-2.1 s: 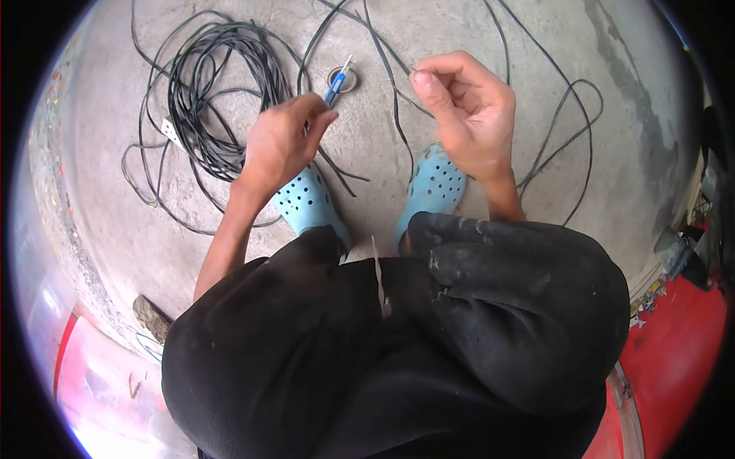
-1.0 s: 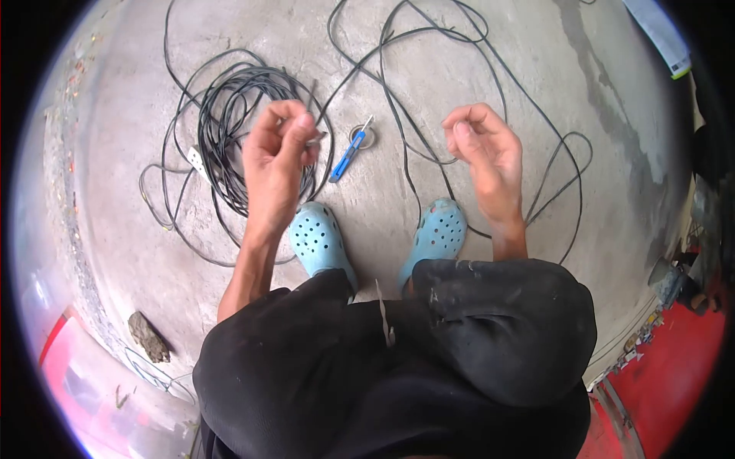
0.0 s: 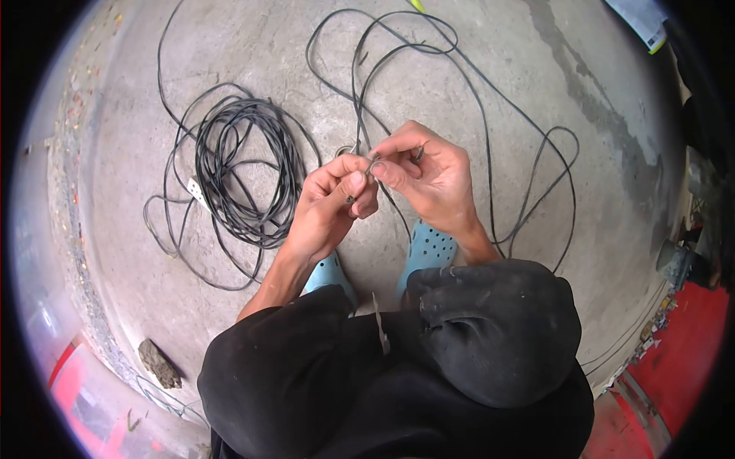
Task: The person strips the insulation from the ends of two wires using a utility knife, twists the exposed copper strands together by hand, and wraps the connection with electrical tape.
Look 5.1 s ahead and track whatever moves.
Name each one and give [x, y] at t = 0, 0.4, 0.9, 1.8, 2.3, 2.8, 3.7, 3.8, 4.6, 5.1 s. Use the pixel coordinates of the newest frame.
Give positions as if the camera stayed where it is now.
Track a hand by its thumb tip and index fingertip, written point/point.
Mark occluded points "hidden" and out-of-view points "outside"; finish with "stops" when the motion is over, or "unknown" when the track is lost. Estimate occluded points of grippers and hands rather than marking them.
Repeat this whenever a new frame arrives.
blue utility knife: hidden hidden hidden hidden [344, 158] [292, 142] [323, 160] [337, 166] [368, 165] [367, 160]
short black wire piece: [373, 162] [376, 165] [374, 167] [374, 167] [398, 156] [393, 175] [401, 183] [400, 183] [395, 184] [406, 186]
left hand: [358, 174]/[372, 177] [357, 170]/[370, 180] [359, 175]/[373, 183] [331, 152]/[339, 156] [338, 170]/[333, 162] [277, 164]/[281, 147] [357, 162]/[355, 146] [358, 166]/[357, 150] [374, 173]/[370, 153] [370, 166]/[370, 149]
right hand: [375, 171]/[376, 156] [375, 172]/[376, 157] [377, 173]/[376, 159] [397, 143]/[388, 140] [406, 140]/[398, 145] [392, 156]/[386, 158] [395, 150]/[394, 152] [394, 151]/[392, 152] [394, 160]/[392, 158] [391, 162]/[391, 163]

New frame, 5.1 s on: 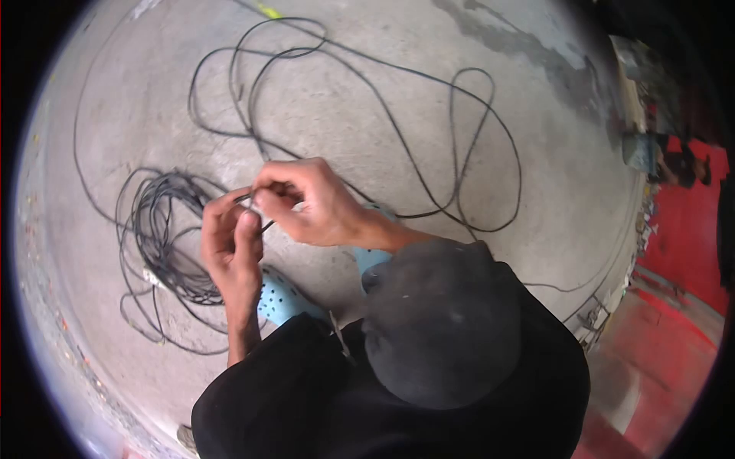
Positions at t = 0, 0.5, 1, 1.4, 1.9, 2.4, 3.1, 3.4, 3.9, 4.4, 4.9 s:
blue utility knife: [244, 205] [240, 202] [240, 205] [239, 206] [243, 214] [237, 217] [239, 218] [237, 219] [235, 220] [240, 232] [233, 228]
short black wire piece: [268, 223] [259, 222] [256, 227] [254, 233] [263, 236] [261, 242] [263, 240] [262, 242] [262, 249] [287, 248] [279, 258]
left hand: [248, 210]/[245, 192] [240, 208]/[235, 193] [241, 213]/[235, 206] [237, 215]/[232, 208] [246, 219]/[236, 198] [241, 221]/[229, 216] [244, 223]/[229, 205] [239, 221]/[226, 206] [239, 225]/[226, 214] [246, 239]/[230, 222] [234, 235]/[219, 233]
right hand: [261, 199]/[264, 199] [251, 199]/[252, 194] [247, 199]/[249, 196] [246, 203]/[250, 203] [250, 204]/[255, 201] [244, 211]/[252, 211] [247, 205]/[250, 201] [244, 208]/[247, 205] [239, 218]/[249, 220] [246, 217]/[260, 239] [240, 228]/[246, 228]

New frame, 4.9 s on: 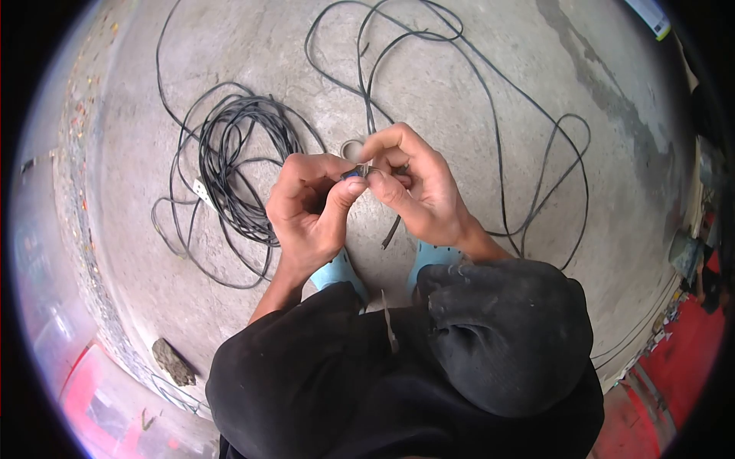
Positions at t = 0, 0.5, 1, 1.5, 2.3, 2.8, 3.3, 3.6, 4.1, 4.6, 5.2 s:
blue utility knife: [356, 173] [357, 174] [354, 175] [337, 193] hidden hidden hidden hidden hidden hidden [358, 176]
short black wire piece: [396, 223] [390, 220] [394, 223] [415, 198] [408, 224] [393, 214] [396, 215] [391, 208] [384, 209] [381, 205] [412, 166]
left hand: [356, 181]/[339, 172] [365, 183]/[355, 154] [358, 181]/[343, 175] [363, 173]/[359, 154] [364, 150]/[372, 158] [385, 181]/[399, 156] [393, 192]/[400, 165] [388, 181]/[392, 164] [392, 180]/[392, 162] [389, 165]/[389, 166] [358, 186]/[355, 173]
right hand: [370, 176]/[370, 179] [377, 172]/[375, 169] [369, 177]/[368, 186] [400, 149]/[388, 157] [386, 181]/[380, 189] [376, 188]/[379, 178] [379, 193]/[385, 187] [376, 190]/[385, 183] [366, 198]/[377, 187] [363, 192]/[367, 178] [421, 130]/[403, 133]

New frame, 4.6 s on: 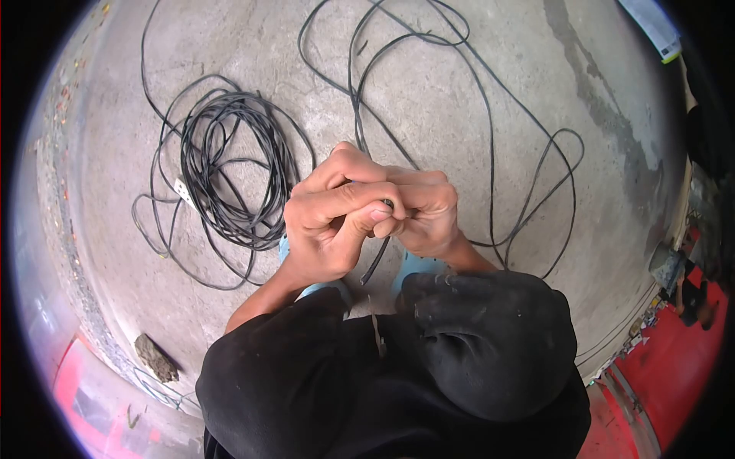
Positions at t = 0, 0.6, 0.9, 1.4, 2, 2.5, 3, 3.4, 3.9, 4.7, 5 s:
blue utility knife: hidden [348, 184] [337, 181] [367, 224] [352, 180] [336, 165] [351, 202] [379, 219] [376, 217] [373, 222] [372, 222]
short black wire piece: [384, 247] [417, 204] [416, 202] [403, 214] [386, 221] [385, 221] [386, 223] [395, 231] [391, 229] stops
left hand: [398, 212]/[393, 204] [347, 194]/[344, 181] [334, 188]/[330, 179] [365, 245]/[363, 211] [347, 174]/[349, 165] [347, 186]/[345, 140] [344, 205]/[356, 185] [378, 238]/[378, 181] [376, 234]/[378, 186] [360, 235]/[368, 211] [355, 236]/[372, 205]
right hand: [365, 233]/[367, 210] [432, 170]/[409, 165] [428, 193]/[402, 183] [403, 195]/[411, 190] [392, 213]/[394, 201] [390, 209]/[393, 198] [390, 212]/[394, 203] [395, 207]/[394, 201] [392, 207]/[392, 203] [382, 212]/[390, 212] [387, 210]/[393, 212]

